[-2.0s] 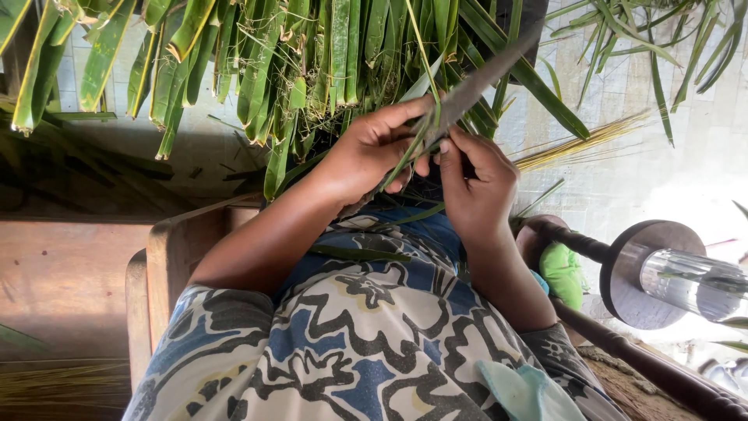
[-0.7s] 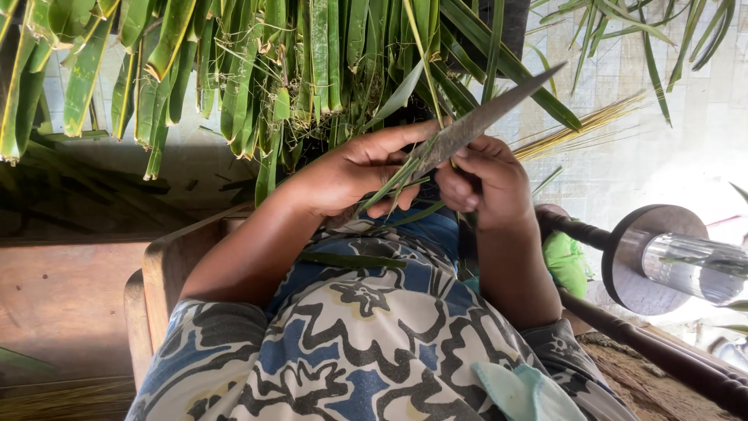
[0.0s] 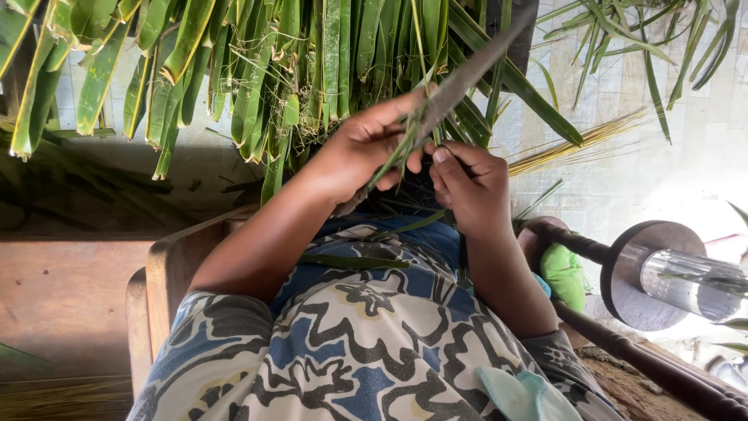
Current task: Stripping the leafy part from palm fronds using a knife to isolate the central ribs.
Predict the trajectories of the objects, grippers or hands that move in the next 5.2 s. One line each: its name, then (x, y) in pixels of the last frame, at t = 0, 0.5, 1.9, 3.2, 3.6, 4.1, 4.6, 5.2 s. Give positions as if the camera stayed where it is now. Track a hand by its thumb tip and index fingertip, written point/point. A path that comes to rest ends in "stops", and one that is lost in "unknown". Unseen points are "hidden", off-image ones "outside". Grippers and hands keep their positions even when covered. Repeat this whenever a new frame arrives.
long knife: (432, 112) (416, 115) (373, 84) (458, 150) (461, 157) (427, 109) (374, 85) (464, 150)
palm leaflet with thin yellow rib: (428, 99) (410, 96) (435, 106) (450, 128) (451, 132) (434, 115) (456, 101) (445, 125)
left hand: (408, 137)/(424, 86) (388, 145)/(416, 97) (365, 106)/(377, 50) (427, 179)/(455, 122) (422, 175)/(450, 130) (411, 135)/(421, 83) (373, 102)/(379, 51) (440, 164)/(466, 122)
right hand: (440, 151)/(427, 148) (432, 161)/(419, 150) (446, 159)/(430, 151) (461, 151)/(453, 140) (465, 148)/(452, 167) (447, 166)/(438, 134) (470, 145)/(452, 126) (450, 173)/(454, 123)

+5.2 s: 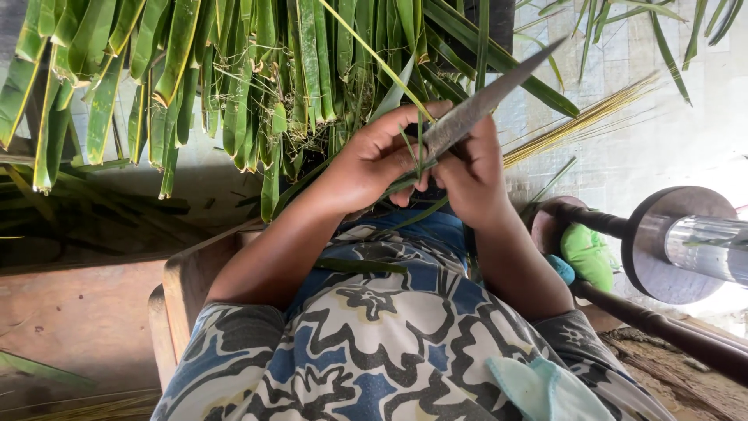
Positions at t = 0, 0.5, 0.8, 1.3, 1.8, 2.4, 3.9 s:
long knife: (445, 132) (453, 135) (458, 130) (430, 96) (362, 51) (415, 97) (389, 70)
palm leaflet with thin yellow rib: (423, 110) (439, 106) (440, 102) (424, 89) (412, 92) (401, 83) (400, 96)
left hand: (423, 149)/(443, 104) (432, 153)/(456, 113) (431, 143)/(454, 108) (409, 117)/(423, 82) (347, 72)/(359, 28) (393, 124)/(409, 80) (362, 96)/(385, 61)
right hand: (437, 158)/(432, 107) (454, 129)/(430, 139) (456, 133)/(451, 156) (451, 132)/(428, 156) (442, 138)/(433, 164) (436, 140)/(426, 144) (437, 140)/(436, 167)

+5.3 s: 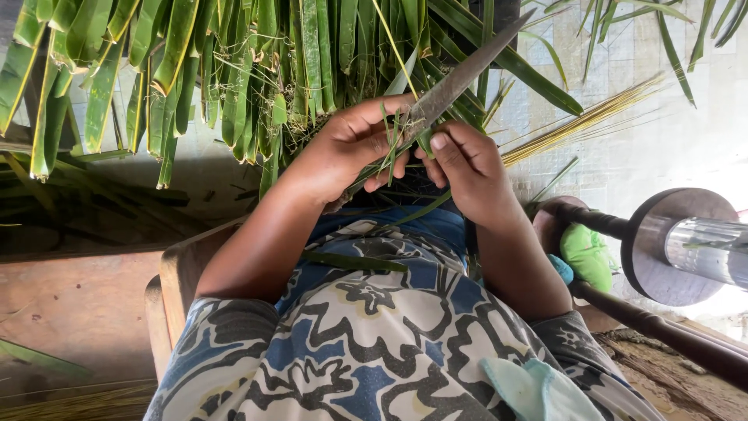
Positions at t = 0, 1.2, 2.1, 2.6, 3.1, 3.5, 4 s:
long knife: (425, 112) (447, 124) (444, 157) (405, 75) (399, 52) (360, 18) (414, 82)
palm leaflet with thin yellow rib: (413, 91) (420, 102) (418, 124) (412, 89) (408, 78) (401, 81) (409, 66)
left hand: (396, 136)/(420, 97) (412, 144)/(435, 110) (404, 172)/(436, 138) (377, 104)/(393, 62) (378, 75)/(393, 24) (348, 45)/outside (396, 105)/(409, 63)
right hand: (437, 135)/(422, 156) (444, 143)/(436, 151) (450, 156)/(446, 178) (437, 130)/(424, 153) (442, 140)/(440, 168) (461, 177)/(452, 199) (434, 133)/(429, 119)

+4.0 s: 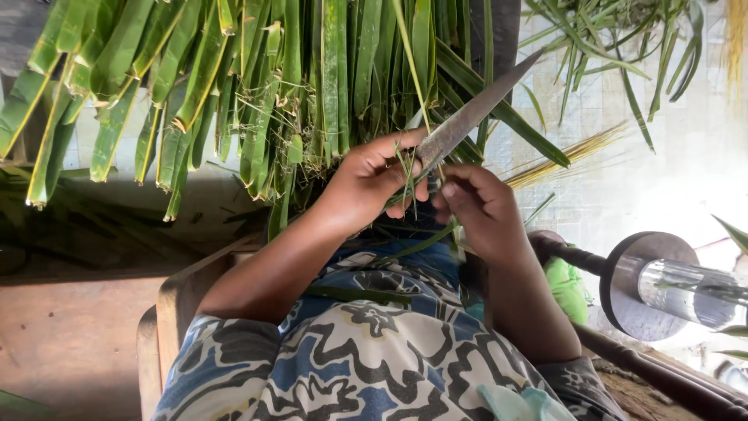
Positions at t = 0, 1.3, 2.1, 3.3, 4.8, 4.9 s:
long knife: (435, 146) (307, 86) (237, 88) (373, 135) (338, 160) (336, 159)
palm leaflet with thin yellow rib: (428, 129) (405, 114) (417, 117) (682, 180) (357, 183) (359, 185)
left hand: (417, 165)/(431, 129) (303, 116)/(301, 59) (230, 93)/(221, 44) (348, 173)/(369, 133) (324, 185)/(330, 143) (320, 183)/(327, 146)
right hand: (446, 188)/(441, 174) (523, 235)/(508, 232) (550, 234)/(537, 235) (738, 226)/outside (360, 194)/(353, 179) (361, 198)/(359, 183)

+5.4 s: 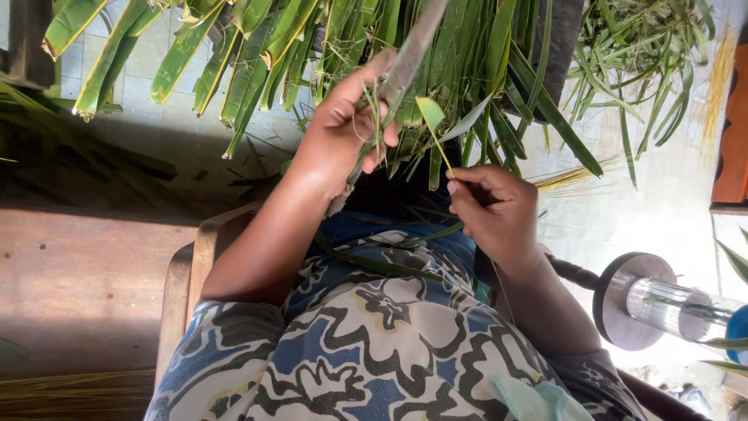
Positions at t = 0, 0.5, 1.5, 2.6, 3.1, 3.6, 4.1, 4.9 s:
long knife: (393, 89) (456, 138) (459, 85) (496, 134) (481, 137) (444, 98) (497, 150) (481, 132)
palm leaflet with thin yellow rib: (451, 175) (472, 166) (496, 169) (503, 170) (495, 177) (504, 171) stops
left hand: (385, 108)/(387, 54) (437, 154)/(448, 98) (439, 105)/(453, 68) (475, 153)/(499, 124) (464, 150)/(472, 139) (433, 109)/(451, 75) (479, 163)/(499, 128) (460, 150)/(478, 117)
right hand: (449, 187)/(449, 174) (471, 174)/(472, 158) (497, 179)/(499, 161) (501, 183)/(500, 166) (508, 183)/(514, 152) (504, 181)/(496, 166) (503, 179)/(492, 163) (499, 178)/(499, 161)

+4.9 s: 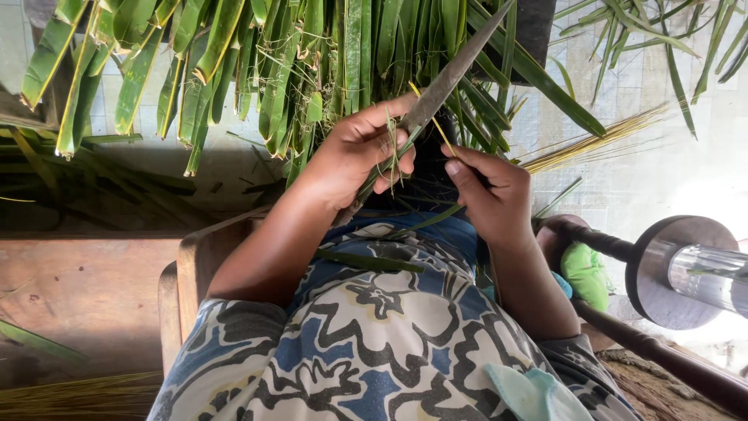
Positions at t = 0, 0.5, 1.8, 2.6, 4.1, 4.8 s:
long knife: (421, 113) (411, 110) (441, 135) (436, 121) (436, 110) (405, 89)
palm leaflet with thin yellow rib: (451, 152) (453, 153) (460, 155) (480, 153) (478, 163) (476, 151)
left hand: (401, 137)/(417, 97) (402, 129)/(410, 85) (427, 151)/(445, 112) (425, 134)/(444, 92) (427, 128)/(445, 83) (401, 107)/(409, 50)
right hand: (450, 160)/(449, 142) (458, 161)/(448, 146) (464, 163)/(458, 130) (483, 159)/(478, 122) (485, 157)/(467, 144) (477, 160)/(470, 146)

